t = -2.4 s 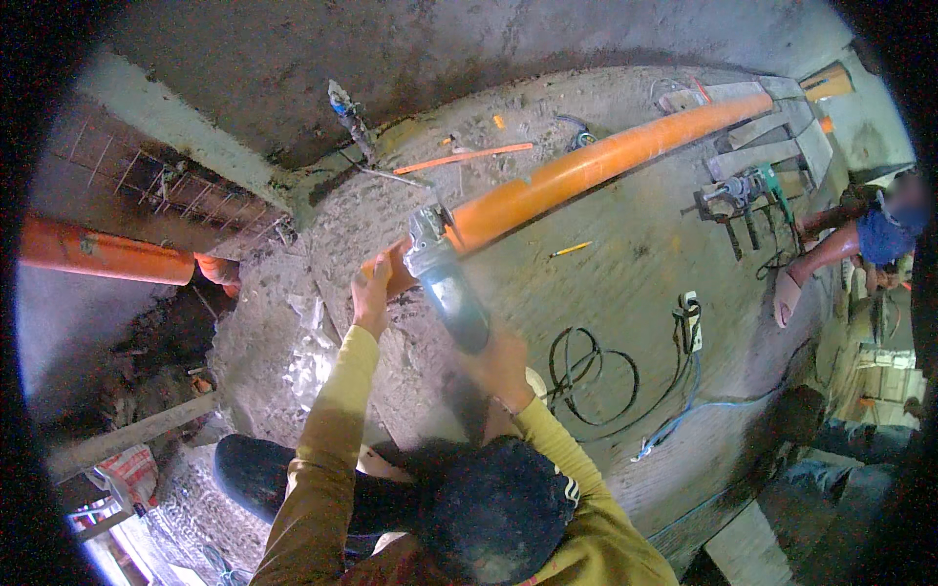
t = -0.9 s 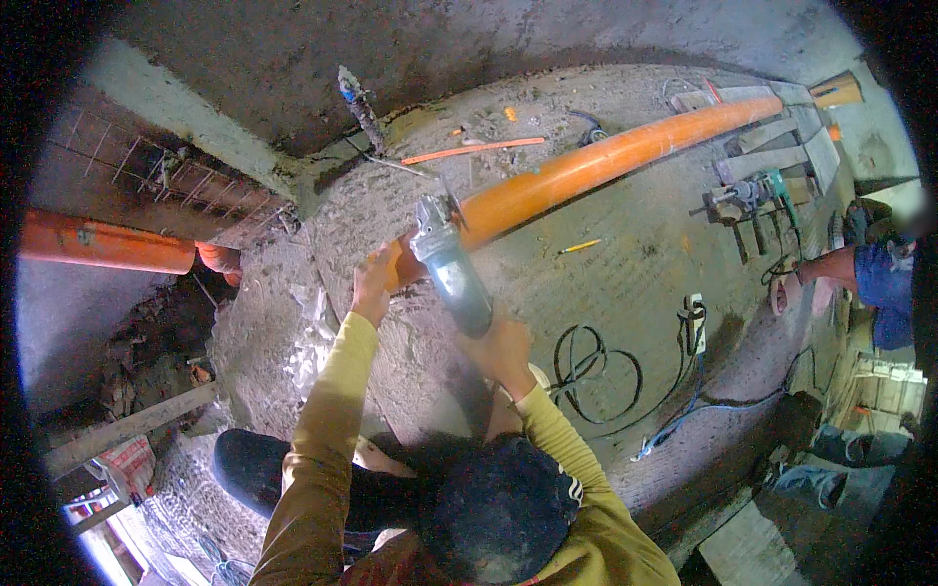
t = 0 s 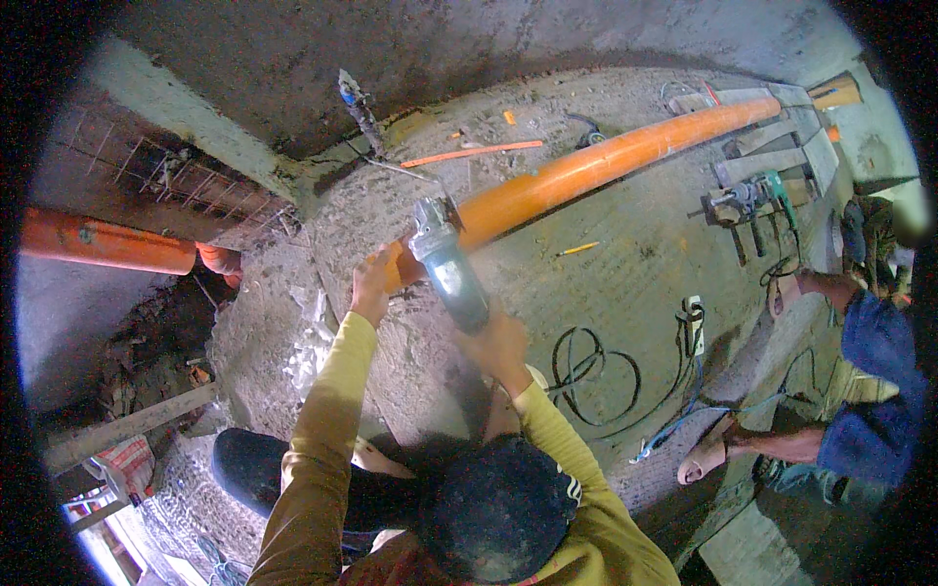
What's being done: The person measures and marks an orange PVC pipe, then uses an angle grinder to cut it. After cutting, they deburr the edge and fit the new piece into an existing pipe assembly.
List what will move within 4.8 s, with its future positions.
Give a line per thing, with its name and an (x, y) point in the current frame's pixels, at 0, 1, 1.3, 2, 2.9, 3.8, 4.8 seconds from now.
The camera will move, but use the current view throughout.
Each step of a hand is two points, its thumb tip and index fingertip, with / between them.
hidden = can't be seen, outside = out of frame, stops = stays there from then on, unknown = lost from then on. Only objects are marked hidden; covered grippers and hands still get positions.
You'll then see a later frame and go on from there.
angle grinder: (450, 270) (450, 274) (447, 273) (446, 282) (395, 298) (640, 256) (665, 250)
short orange PVC pipe piece: (402, 264) (395, 261) (389, 258) (383, 257) (365, 240) (365, 240) (376, 238)
left hand: (382, 246)/(390, 245) (384, 237)/(403, 234) (379, 237)/(395, 236) (394, 263)/(387, 245) (423, 339)/(414, 309) (437, 345)/(434, 329) (363, 216)/(352, 213)
right hand: (451, 332)/(483, 305) (451, 342)/(486, 302) (452, 341)/(485, 303) (454, 348)/(486, 310) (425, 368)/(446, 322) (611, 292)/(638, 298) (388, 290)/(389, 220)

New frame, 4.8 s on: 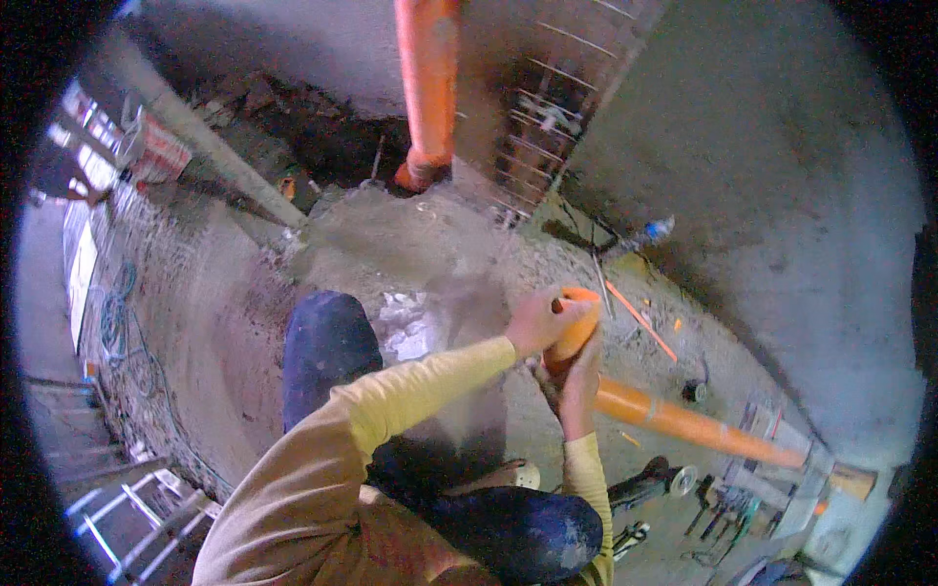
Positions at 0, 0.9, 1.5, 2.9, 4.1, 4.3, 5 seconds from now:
short orange PVC pipe piece: (572, 325) (524, 287) (455, 246) (438, 302) (466, 336) (469, 340) (474, 350)
orange hacksaw blade: (642, 321) (642, 321) (642, 321) (621, 317) hidden hidden hidden
left hand: (584, 308)/(567, 288) (508, 216)/(525, 222) (424, 215)/(440, 224) (431, 312)/(439, 302) (460, 339)/(468, 343) (468, 351)/(472, 347) (470, 372)/(454, 348)
right hand: (543, 360)/(590, 326) (540, 270)/(518, 280) (471, 224)/(448, 240) (630, 331)/(635, 327) (510, 343)/(514, 339) (510, 350)/(516, 344) (522, 343)/(523, 333)

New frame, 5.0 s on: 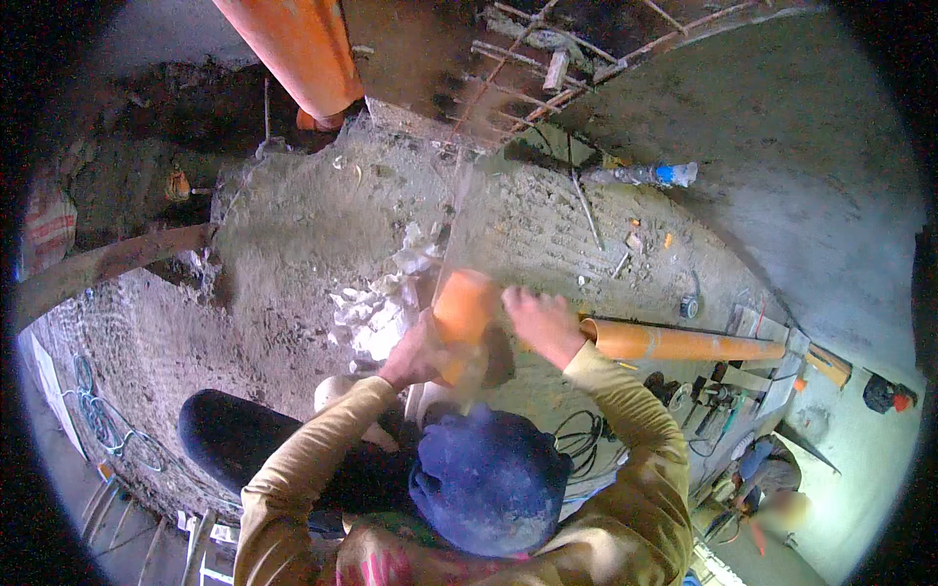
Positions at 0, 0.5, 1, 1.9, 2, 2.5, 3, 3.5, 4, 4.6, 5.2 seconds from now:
short orange PVC pipe piece: (460, 322) (459, 319) (463, 317) (465, 318) (464, 320) (466, 317) (458, 318) (458, 318) (460, 316) (454, 306) (464, 303)
orange hacksaw blade: hidden hidden hidden hidden hidden hidden hidden hidden hidden (509, 309) (524, 283)
left hand: (464, 357)/(436, 321) (459, 355)/(426, 302) (458, 360)/(431, 309) (460, 352)/(441, 315) (459, 352)/(444, 318) (465, 354)/(446, 322) (457, 350)/(449, 320) (459, 349)/(449, 321) (462, 351)/(459, 319) (454, 350)/(442, 300) (468, 340)/(446, 311)
right hand: (515, 310)/(514, 295) (517, 317)/(509, 290) (521, 310)/(514, 284) (523, 312)/(516, 293) (516, 322)/(510, 303) (523, 329)/(519, 310) (517, 323)/(509, 305) (511, 328)/(506, 305) (515, 318)/(513, 310) (512, 322)/(513, 310) (525, 310)/(518, 302)

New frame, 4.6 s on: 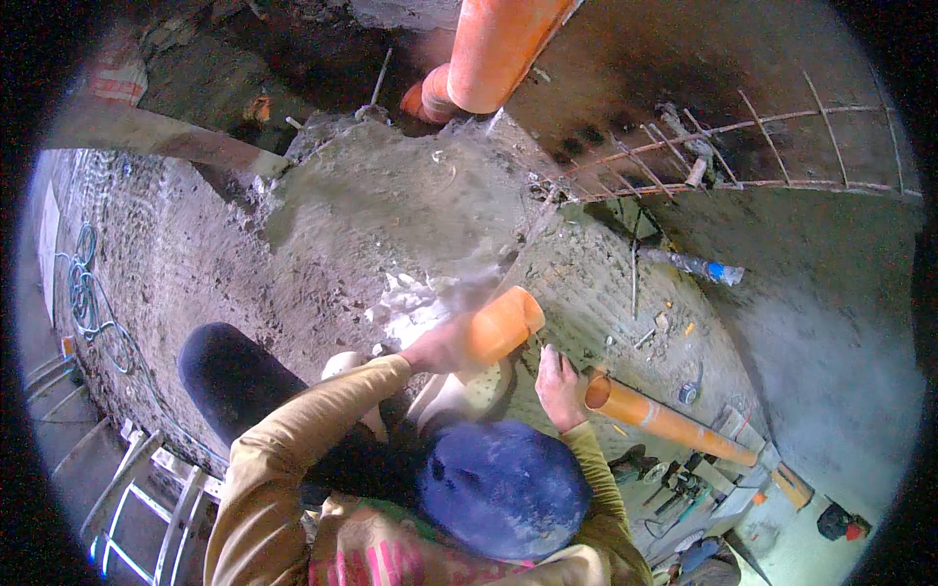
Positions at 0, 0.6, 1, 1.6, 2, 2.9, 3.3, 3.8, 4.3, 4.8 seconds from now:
short orange PVC pipe piece: (498, 327) (504, 327) (512, 330) (510, 345) (450, 299) (443, 286) (479, 304) (489, 332) (512, 328) (504, 326)
orange hacksaw blade: (542, 346) (564, 327) (579, 313) (572, 306) hidden hidden (546, 328) (548, 305) hidden hidden
left hand: (486, 366)/(488, 318) (498, 362)/(483, 329) (508, 356)/(491, 322) (492, 354)/(493, 328) (448, 276)/(459, 276) (432, 255)/(448, 261) (483, 298)/(458, 266) (463, 351)/(465, 294) (493, 376)/(480, 310) (481, 369)/(467, 304)
right hand: (540, 359)/(544, 348) (555, 352)/(550, 343) (567, 307)/(562, 309) (553, 309)/(544, 314) (519, 309)/(522, 296) (494, 354)/(501, 348) (520, 331)/(523, 326) (535, 328)/(529, 309) (530, 338)/(539, 324) (543, 345)/(549, 337)

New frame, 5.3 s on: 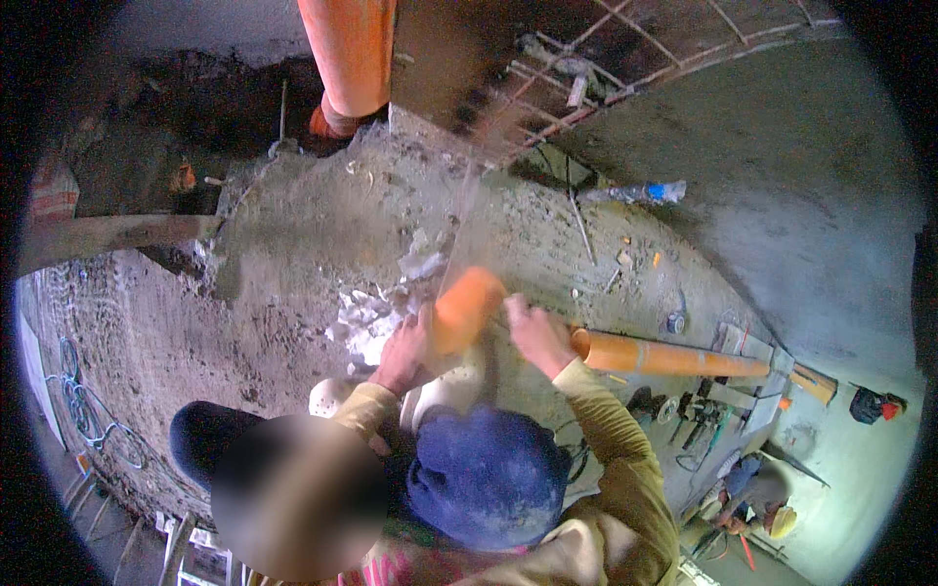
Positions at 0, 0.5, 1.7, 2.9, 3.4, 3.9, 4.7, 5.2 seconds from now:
left hand: (459, 362)/(425, 301) (464, 363)/(432, 309) (465, 364)/(432, 308) (432, 354)/(432, 318) (437, 360)/(433, 319) (431, 357)/(439, 314) (436, 351)/(433, 318) (458, 371)/(431, 315)
right hand: (512, 314)/(515, 309) (508, 330)/(511, 320) (518, 325)/(515, 315) (521, 327)/(516, 312) (516, 337)/(512, 329) (521, 331)/(517, 323) (515, 335)/(511, 329) (533, 327)/(530, 313)

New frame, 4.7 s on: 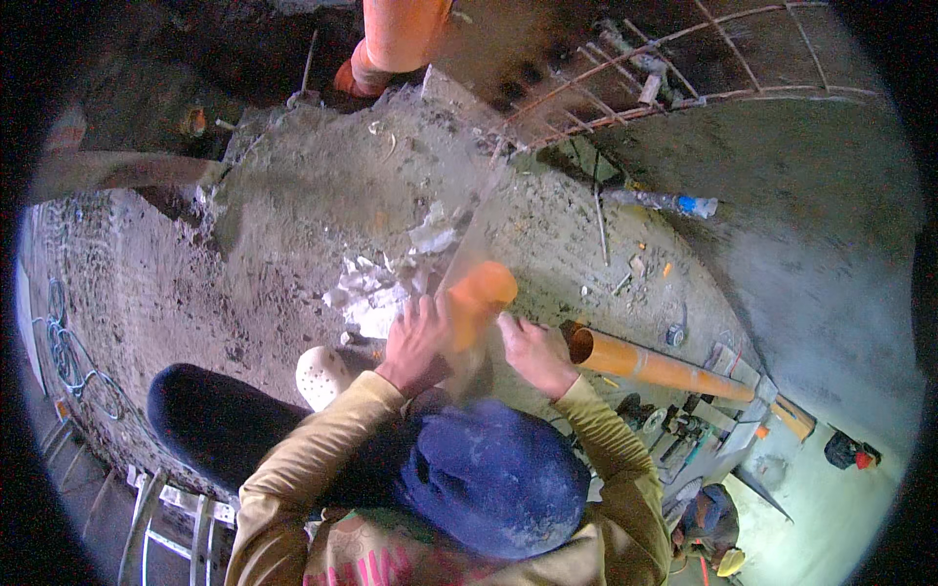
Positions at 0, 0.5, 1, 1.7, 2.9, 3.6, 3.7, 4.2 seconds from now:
short orange PVC pipe piece: (478, 303) (479, 305) (471, 296) (414, 254) (363, 232) (329, 211) (331, 210) (321, 218)
orange hacksaw blade: hidden hidden (527, 288) (492, 306) (464, 268) (410, 305) (432, 273) (435, 288)
left hand: (436, 329)/(438, 296) (457, 354)/(437, 292) (425, 335)/(435, 289) (403, 259)/(389, 228) (318, 218)/(371, 212) (330, 222)/(347, 199) (332, 222)/(350, 200) (337, 228)/(332, 205)
right hand: (520, 325)/(517, 318) (538, 318)/(538, 304) (540, 301)/(542, 304) (476, 287)/(483, 296) (448, 293)/(454, 289) (428, 309)/(433, 315) (429, 308)/(434, 315) (448, 300)/(453, 310)

